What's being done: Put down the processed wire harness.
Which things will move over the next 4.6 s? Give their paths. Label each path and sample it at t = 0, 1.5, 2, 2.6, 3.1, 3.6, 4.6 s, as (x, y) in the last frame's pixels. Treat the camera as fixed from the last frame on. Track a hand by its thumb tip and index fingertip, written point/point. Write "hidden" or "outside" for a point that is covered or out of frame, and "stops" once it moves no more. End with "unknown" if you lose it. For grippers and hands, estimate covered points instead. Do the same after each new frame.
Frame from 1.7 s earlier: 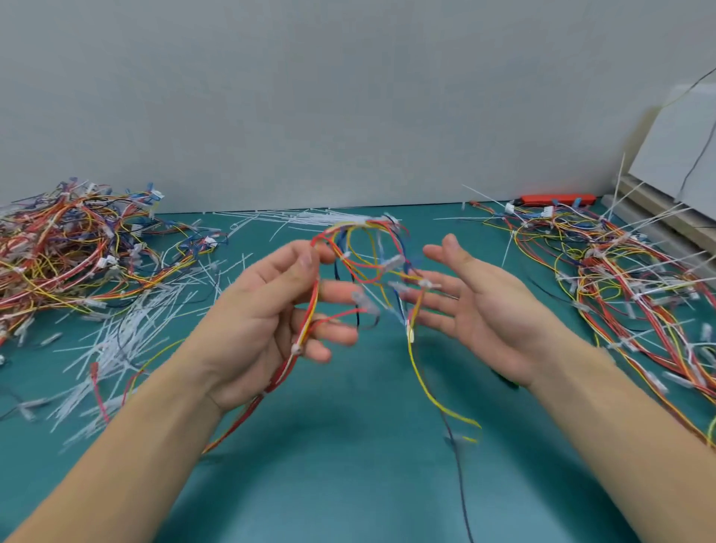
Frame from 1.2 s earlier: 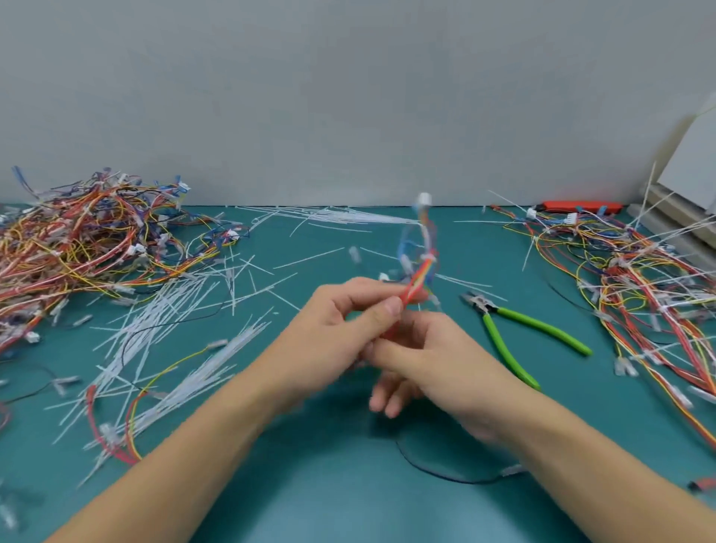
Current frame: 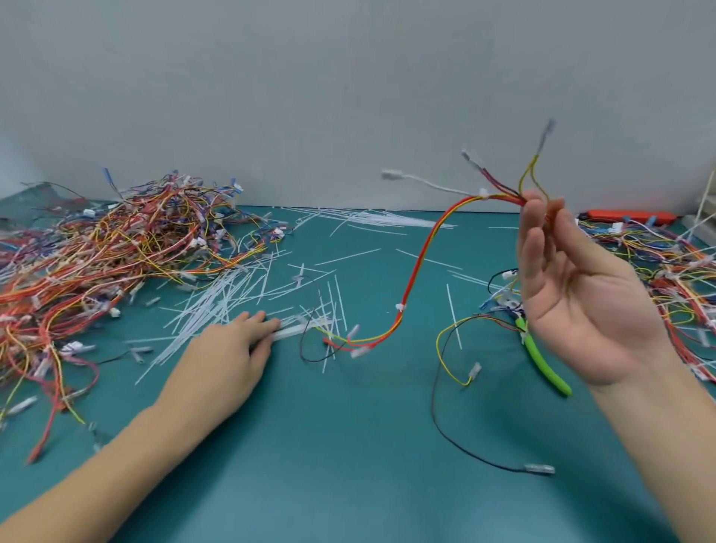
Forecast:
multicolored wire harness: (520, 204) (436, 323) (397, 337) (395, 246) (368, 206) (408, 206) (405, 265)
bunch of white zip tie offcuts: (280, 330) (266, 324) stops
right hand: (556, 214)/(559, 202) (435, 295)/(421, 279) (385, 371)/(368, 369) (404, 358)/(404, 366) (453, 283)/(435, 295) (521, 264)/(499, 254) (457, 282)/(439, 296)

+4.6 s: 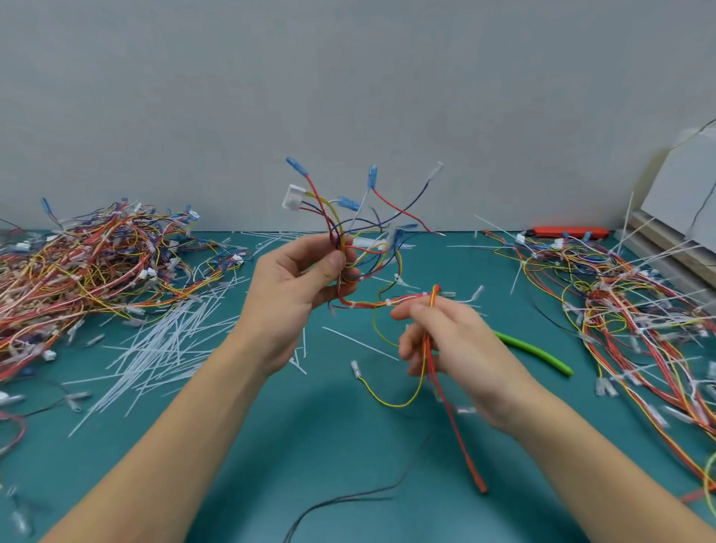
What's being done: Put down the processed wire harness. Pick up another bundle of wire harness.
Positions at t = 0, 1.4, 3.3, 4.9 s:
multicolored wire harness: (358, 291) (369, 327) hidden hidden
left hand: (340, 258)/(347, 246) (385, 323)/(376, 329) (213, 267)/(224, 226) (397, 372)/(402, 356)
right hand: (409, 306)/(393, 320) (360, 361)/(348, 370) (454, 325)/(433, 326) (630, 233)/(640, 247)

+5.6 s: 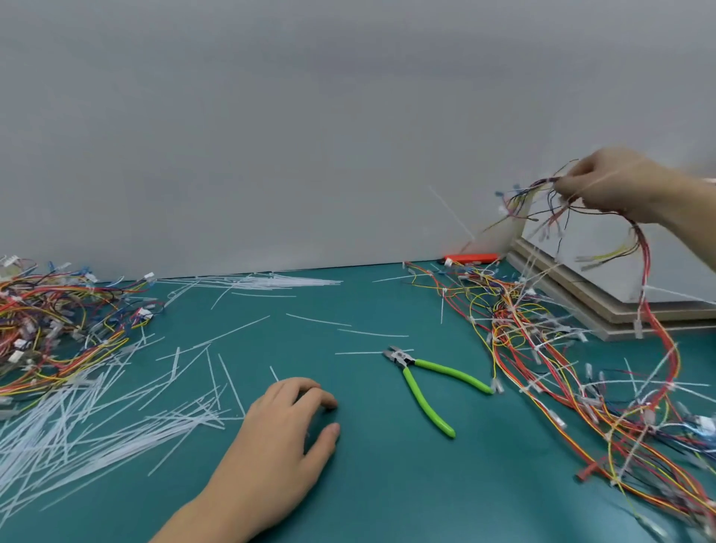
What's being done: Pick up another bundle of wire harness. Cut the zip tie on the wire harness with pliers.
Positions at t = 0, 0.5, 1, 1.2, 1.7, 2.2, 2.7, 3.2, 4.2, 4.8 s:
multicolored wire harness: (642, 246) (678, 203) (342, 341) (337, 390) (365, 387) (360, 367) (365, 368) (308, 365) (301, 361) (307, 359)
green-handled cutting pliers: (425, 378) (425, 378) (425, 378) (425, 378) (425, 378) (420, 376) (437, 381) (397, 310) (334, 385) (354, 364)
left hand: (338, 423)/(340, 405) (339, 423)/(341, 403) (315, 378)/(334, 382) (313, 372)/(336, 386) (346, 510)/(360, 465) (331, 437)/(332, 418) (331, 429)/(329, 411) (301, 383)/(306, 375) (291, 387)/(303, 373) (300, 390)/(304, 373)
right hand: (559, 189)/(568, 202) outside/(604, 8) (342, 235)/(329, 231) (334, 314)/(323, 312) (346, 296)/(335, 288) (404, 379)/(434, 376) (421, 377)/(448, 384) (395, 293)/(358, 306) (327, 405)/(324, 368) (338, 376)/(340, 368)

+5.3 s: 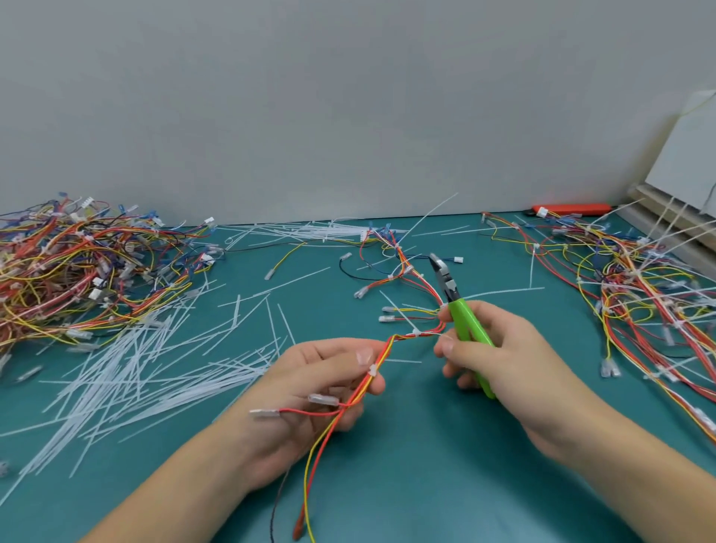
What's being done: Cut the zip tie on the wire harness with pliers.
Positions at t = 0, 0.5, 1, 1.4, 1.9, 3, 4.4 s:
multicolored wire harness: (408, 335) (415, 360) (410, 364) (397, 366) (387, 357) (370, 356) (375, 352)
green-handled cutting pliers: (461, 313) (459, 319) (487, 304) (468, 306) (467, 303) (416, 359) (419, 355)
left hand: (377, 361)/(392, 356) (417, 453)/(419, 375) (397, 357)/(418, 381) (402, 354)/(416, 376) (384, 372)/(400, 365) (368, 359)/(385, 346) (378, 367)/(388, 343)
right hand: (439, 345)/(436, 323) (439, 331)/(428, 330) (445, 323)/(442, 303) (435, 345)/(419, 307) (442, 331)/(432, 303) (402, 377)/(403, 347) (404, 378)/(402, 355)

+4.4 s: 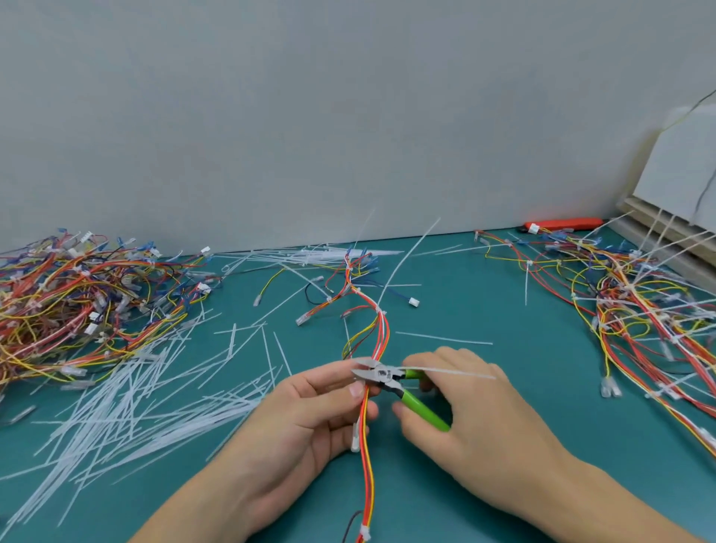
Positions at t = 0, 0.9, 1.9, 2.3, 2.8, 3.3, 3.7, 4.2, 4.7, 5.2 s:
multicolored wire harness: (369, 381) (369, 383) (370, 382) (371, 388) (368, 381) (412, 410) (439, 409) (412, 398) (399, 403) (361, 370)
green-handled cutting pliers: (407, 387) (406, 393) (408, 387) (411, 391) (434, 357) (471, 324) (467, 328) (433, 361) (424, 372) (428, 371)
left hand: (372, 396)/(383, 371) (367, 400)/(376, 371) (367, 397)/(377, 370) (373, 396)/(377, 372) (370, 396)/(376, 370) (399, 431)/(419, 412) (404, 438)/(422, 428) (391, 390)/(401, 402) (389, 395)/(392, 404) (356, 364)/(360, 360)
right hand: (399, 407)/(397, 382) (395, 414)/(398, 396) (396, 406)/(391, 378) (395, 407)/(416, 398) (414, 373)/(442, 382) (441, 342)/(440, 326) (438, 352)/(443, 342) (407, 385)/(410, 372) (400, 398)/(398, 384) (409, 398)/(413, 372)

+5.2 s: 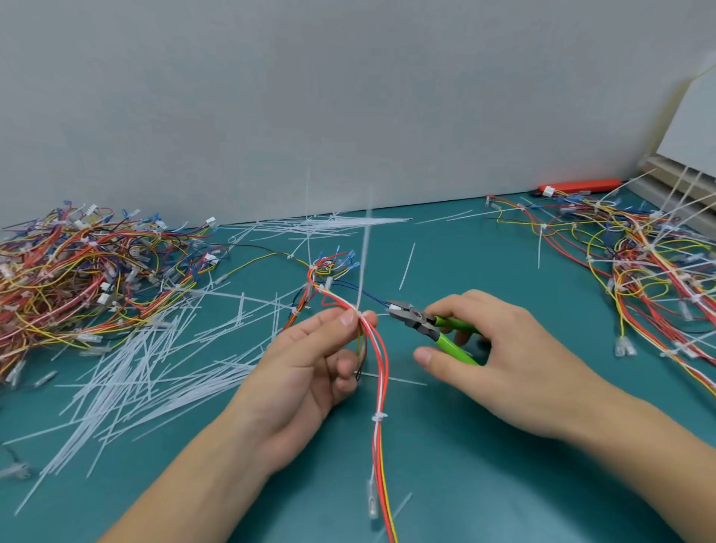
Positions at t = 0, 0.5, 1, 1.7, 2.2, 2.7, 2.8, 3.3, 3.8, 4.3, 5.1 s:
multicolored wire harness: (371, 330) (387, 353) (390, 361) (392, 356) (387, 354) (388, 357) (388, 358) (388, 362) (393, 364) stops
green-handled cutting pliers: (439, 331) (423, 350) (424, 355) (422, 350) (419, 350) (423, 353) (422, 354) (422, 350) (428, 357) (425, 351) (429, 357)
left hand: (366, 324)/(370, 321) (379, 351)/(387, 353) (386, 363)/(391, 354) (383, 360)/(389, 347) (379, 352)/(393, 351) (383, 354)/(392, 364) (383, 354)/(392, 365) (386, 359)/(398, 357) (390, 363)/(392, 376) (389, 363)/(399, 368) (391, 367)/(395, 381)
right hand: (419, 357)/(423, 333) (409, 374)/(407, 342) (412, 376)/(403, 337) (406, 364)/(411, 353) (403, 362)/(392, 318) (403, 362)/(454, 375) (402, 362)/(446, 374) (402, 362)/(402, 333) (415, 359)/(446, 370) (419, 363)/(404, 340) (433, 369)/(458, 372)

